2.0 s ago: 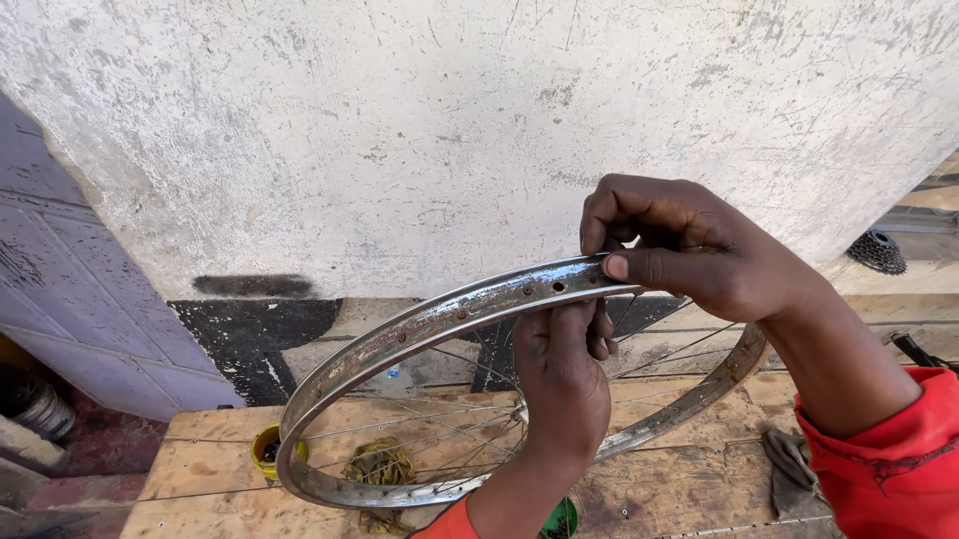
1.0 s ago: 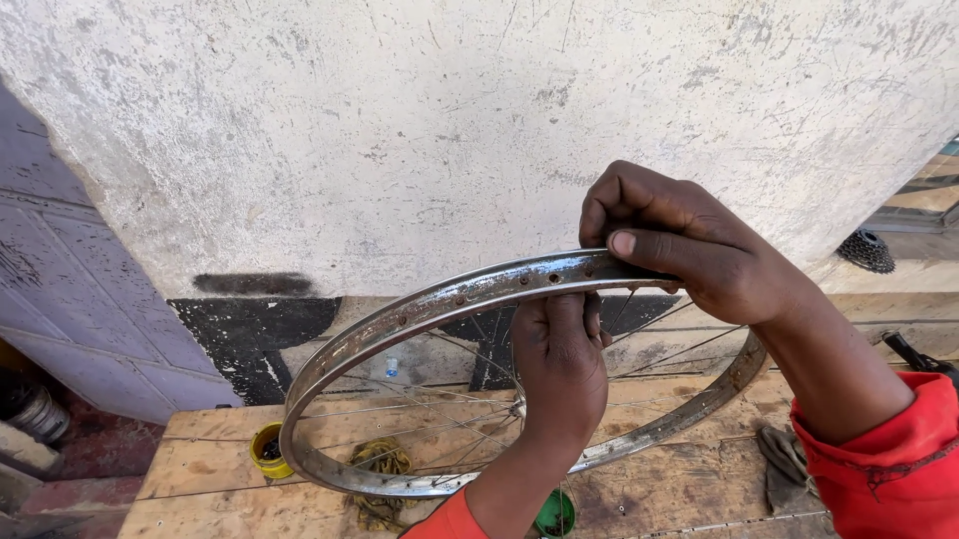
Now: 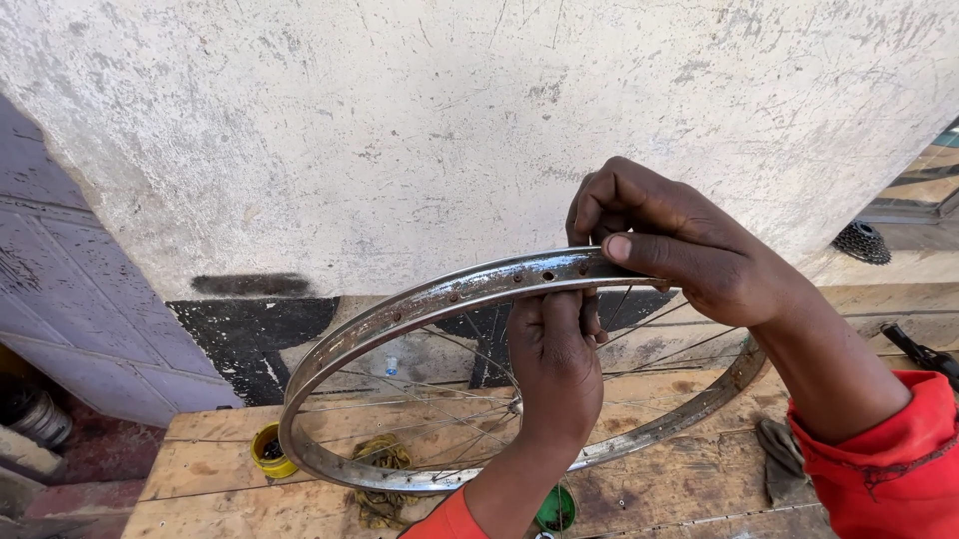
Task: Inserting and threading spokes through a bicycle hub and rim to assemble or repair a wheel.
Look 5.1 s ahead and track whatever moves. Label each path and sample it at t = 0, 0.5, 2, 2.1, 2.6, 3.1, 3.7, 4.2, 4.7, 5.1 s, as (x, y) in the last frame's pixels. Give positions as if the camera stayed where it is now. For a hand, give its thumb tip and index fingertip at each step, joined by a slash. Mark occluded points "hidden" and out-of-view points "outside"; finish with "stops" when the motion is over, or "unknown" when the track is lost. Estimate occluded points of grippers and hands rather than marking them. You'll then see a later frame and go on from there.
silver spoked bicycle wheel: (520, 371) (520, 374) (519, 371) (520, 371) (518, 371) (520, 370) (526, 369) (528, 366) (537, 362) (534, 360)
left hand: (568, 288)/(596, 287) (567, 289)/(596, 293) (565, 290)/(590, 294) (568, 291)/(597, 290) (574, 294)/(587, 298) (565, 287)/(588, 283) (558, 275)/(589, 299) (560, 283)/(582, 282) (582, 349)/(562, 307) (443, 313)/(462, 311)
right hand: (612, 243)/(582, 238) (609, 245)/(583, 252) (607, 253)/(576, 254) (607, 255)/(571, 249) (609, 245)/(569, 241) (610, 244)/(571, 244) (605, 245)/(568, 244) (598, 244)/(564, 241) (584, 271)/(576, 247) (578, 269)/(561, 258)

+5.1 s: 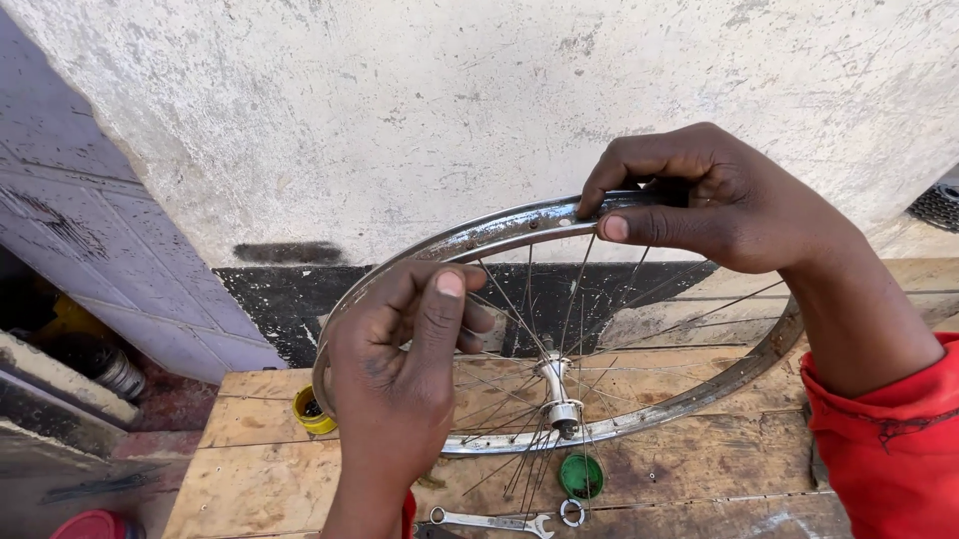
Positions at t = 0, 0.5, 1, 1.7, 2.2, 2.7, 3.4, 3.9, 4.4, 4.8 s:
silver spoked bicycle wheel: (554, 332) (561, 322) (567, 319) (549, 321) (552, 321) (555, 320) (558, 318) (567, 354) (573, 353) (577, 362)
left hand: (456, 281)/(477, 280) (540, 407)/(557, 385) (551, 405)/(557, 395) (541, 406)/(545, 396) (542, 402)/(544, 383) (479, 253)/(487, 237) (493, 244)/(485, 235) (597, 284)/(623, 245) (561, 213)/(607, 193) (575, 270)/(624, 218)
right hand: (605, 236)/(586, 225) (606, 209)/(604, 210) (613, 196)/(601, 196) (589, 199)/(582, 201) (593, 206)/(585, 205) (597, 212)/(587, 209) (634, 222)/(609, 185) (644, 227)/(610, 210) (604, 278)/(615, 254) (591, 274)/(595, 249)

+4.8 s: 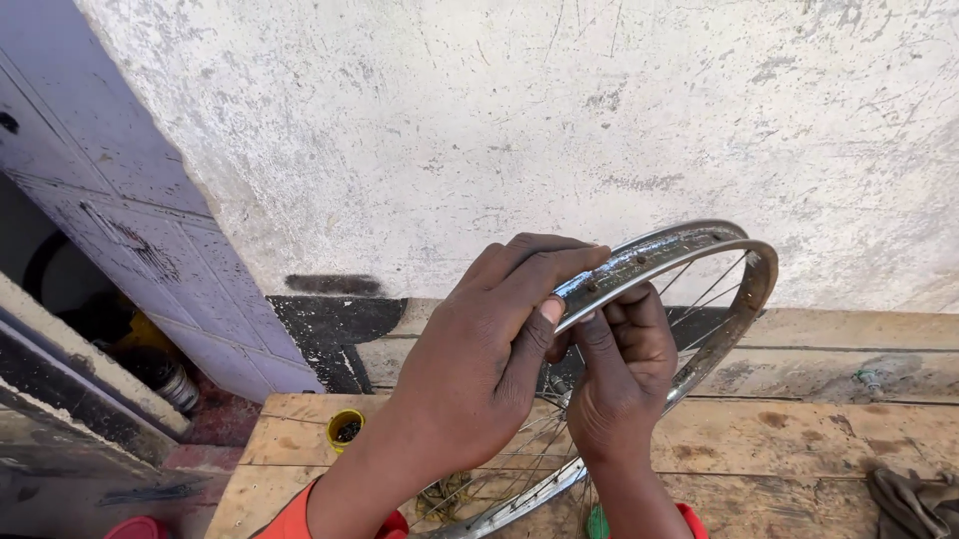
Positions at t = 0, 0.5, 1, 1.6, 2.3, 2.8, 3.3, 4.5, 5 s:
silver spoked bicycle wheel: (562, 389) (569, 410) (565, 415) (562, 427) (564, 432) (568, 431) (575, 428) (574, 446) (599, 445)
left hand: (553, 302)/(602, 257) (555, 349)/(618, 294) (556, 342)/(607, 294) (553, 365)/(607, 318) (554, 385)/(611, 335) (558, 392)/(619, 336) (596, 379)/(608, 371) (619, 373)/(620, 369) (636, 386)/(649, 360)
right hand: (586, 309)/(590, 286) (616, 331)/(592, 306) (606, 341)/(582, 310) (609, 358)/(596, 336) (619, 372)/(597, 352) (620, 371)/(608, 333) (612, 378)/(604, 356) (637, 403)/(636, 424) (643, 406)/(633, 420)

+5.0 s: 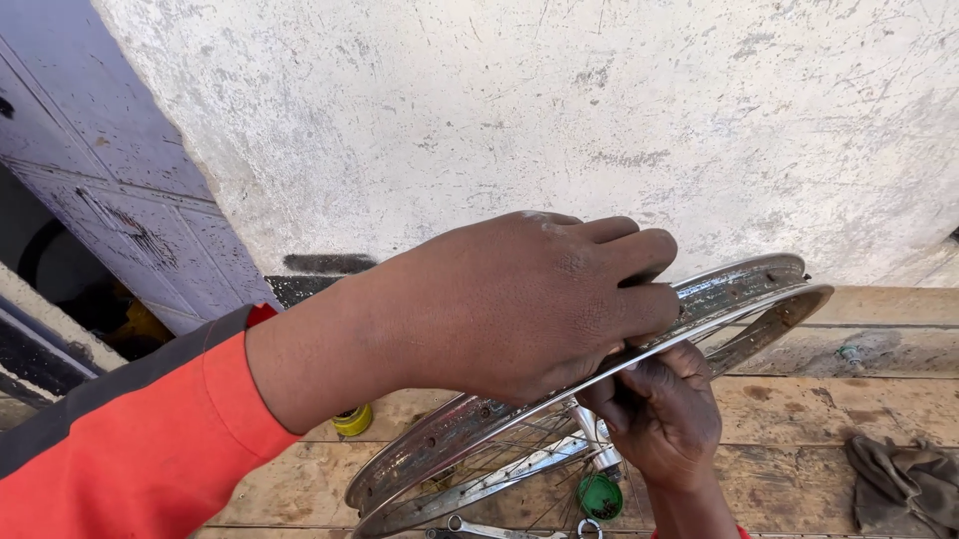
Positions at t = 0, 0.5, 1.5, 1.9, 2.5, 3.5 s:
silver spoked bicycle wheel: (584, 401) (577, 401) (562, 394) (560, 397) stops
left hand: (616, 340)/(627, 316) (604, 333)/(615, 306) (587, 325)/(589, 316) (590, 336)/(571, 331) (572, 333)/(576, 324) (569, 333)/(575, 317)
right hand: (628, 367)/(617, 379) (622, 356)/(599, 349) (599, 363)/(589, 376) (589, 377)/(569, 374) (597, 366)/(573, 370) (590, 365)/(578, 386)

